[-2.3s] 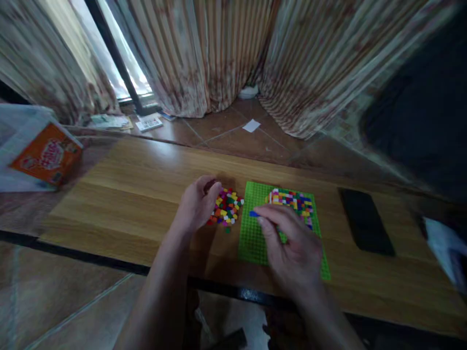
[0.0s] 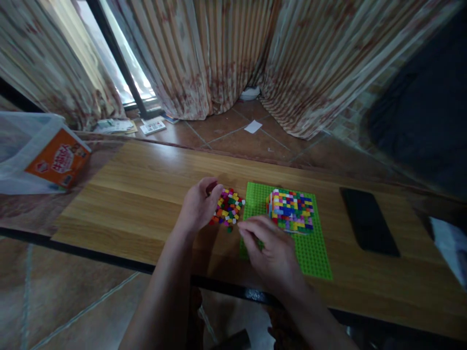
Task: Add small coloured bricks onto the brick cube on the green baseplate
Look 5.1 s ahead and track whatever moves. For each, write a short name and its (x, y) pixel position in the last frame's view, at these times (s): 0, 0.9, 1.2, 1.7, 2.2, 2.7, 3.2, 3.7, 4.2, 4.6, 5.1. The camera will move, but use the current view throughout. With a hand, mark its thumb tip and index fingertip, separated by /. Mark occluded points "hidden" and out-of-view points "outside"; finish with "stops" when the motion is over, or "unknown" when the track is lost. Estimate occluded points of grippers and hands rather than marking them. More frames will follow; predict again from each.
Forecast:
small green brick: (230, 229) (229, 227) (248, 217) (300, 211) (295, 213) (294, 212) (294, 213) hidden hidden hidden hidden
left hand: (221, 185)/(221, 183) (221, 186)/(220, 182) (221, 186)/(220, 182) (221, 187)/(220, 184) (220, 187)/(221, 183) (221, 187)/(221, 185) (221, 187)/(221, 184) (221, 187)/(220, 184) (226, 185)/(229, 180) (234, 191)/(244, 187) (238, 196)/(249, 196)
right hand: (245, 230)/(234, 232) (234, 232)/(224, 232) (257, 223)/(243, 216) (304, 213)/(298, 209) (298, 214)/(295, 212) (296, 213)/(297, 212) (295, 214)/(299, 213) (298, 214)/(303, 212) (248, 220)/(234, 207) (246, 210)/(236, 195) (245, 212)/(233, 201)

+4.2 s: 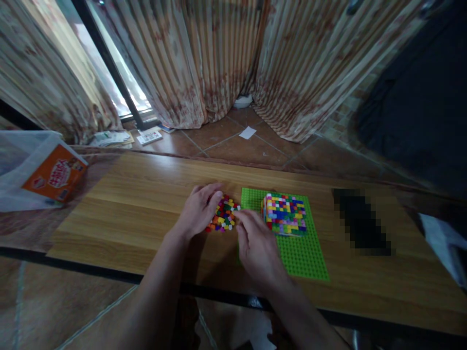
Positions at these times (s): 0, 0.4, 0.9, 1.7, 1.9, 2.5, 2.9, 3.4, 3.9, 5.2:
small lime brick: hidden hidden (236, 213) (309, 212) (300, 215) (290, 217) (288, 215) (293, 216) (291, 217) hidden
left hand: (221, 192)/(224, 187) (228, 198)/(238, 193) (232, 202)/(243, 202) (236, 199)/(241, 209) (237, 198)/(241, 205) (237, 198)/(242, 204) (237, 198)/(241, 196) (238, 198)/(243, 196) (238, 200)/(243, 196) (237, 203)/(244, 202)
right hand: (243, 226)/(228, 214) (241, 216)/(231, 202) (240, 218)/(227, 208) (313, 215)/(307, 211) (306, 216)/(301, 215) (294, 217)/(289, 218) (293, 216)/(290, 215) (294, 217)/(293, 215) (295, 218)/(289, 219) (242, 236)/(234, 238)

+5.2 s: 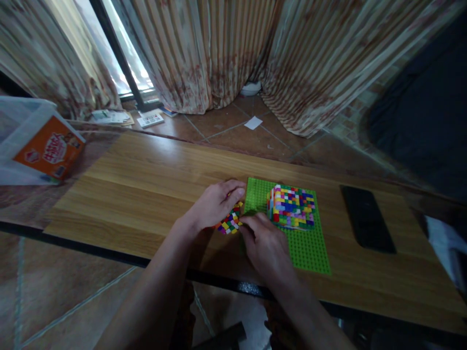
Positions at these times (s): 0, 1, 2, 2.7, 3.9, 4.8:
small orange brick: (240, 224) (306, 209) (304, 211) (307, 209) (302, 211) hidden
right hand: (246, 226)/(237, 227) (308, 212)/(306, 210) (306, 211)/(305, 209) (309, 209)/(309, 209) (303, 207)/(307, 211) (236, 234)/(235, 231)

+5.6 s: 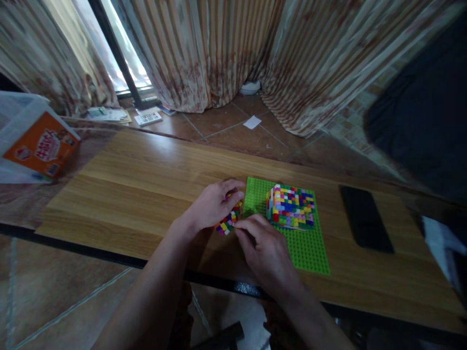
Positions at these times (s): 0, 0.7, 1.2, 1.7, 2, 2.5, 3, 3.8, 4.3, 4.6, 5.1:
small yellow brick: (236, 227) (309, 205) (306, 211) (306, 211) (306, 212) hidden hidden hidden hidden hidden hidden
small white brick: hidden hidden hidden hidden hidden hidden (235, 226) (261, 218) (321, 207) (314, 213) (310, 212)
left hand: (242, 194)/(250, 189) (243, 194)/(249, 190) (243, 193)/(249, 189) (243, 193)/(249, 189) (243, 193)/(249, 189) (241, 193)/(249, 190) (240, 193)/(250, 191) (239, 207)/(248, 198) (236, 205)/(253, 192) (240, 208)/(254, 194) (238, 206)/(254, 196)
right hand: (240, 230)/(231, 231) (311, 208)/(310, 205) (307, 213)/(307, 212) (306, 213)/(308, 211) (304, 213)/(307, 212) (312, 209)/(317, 209) (240, 229)/(235, 231) (264, 221)/(259, 222) (324, 209)/(321, 206) (315, 213)/(314, 211) (310, 210)/(313, 210)

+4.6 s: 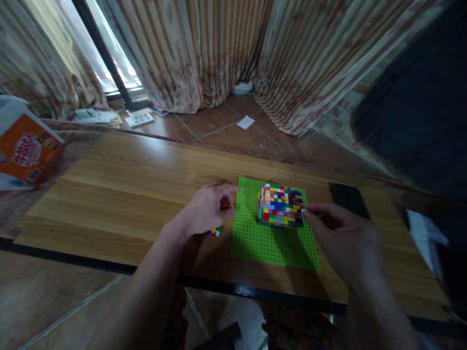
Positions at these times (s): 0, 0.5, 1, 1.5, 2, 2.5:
small yellow brick: hidden hidden hidden hidden (243, 203) (253, 212)
left hand: (231, 209)/(245, 194) (229, 207)/(245, 196) (231, 202)/(243, 194) (232, 199)/(244, 190) (242, 204)/(250, 184) (253, 214)/(264, 186)
right hand: (303, 212)/(303, 209) (299, 208)/(302, 208) (299, 205)/(301, 210) (296, 204)/(299, 210) (283, 214)/(277, 209) (257, 218)/(251, 210)

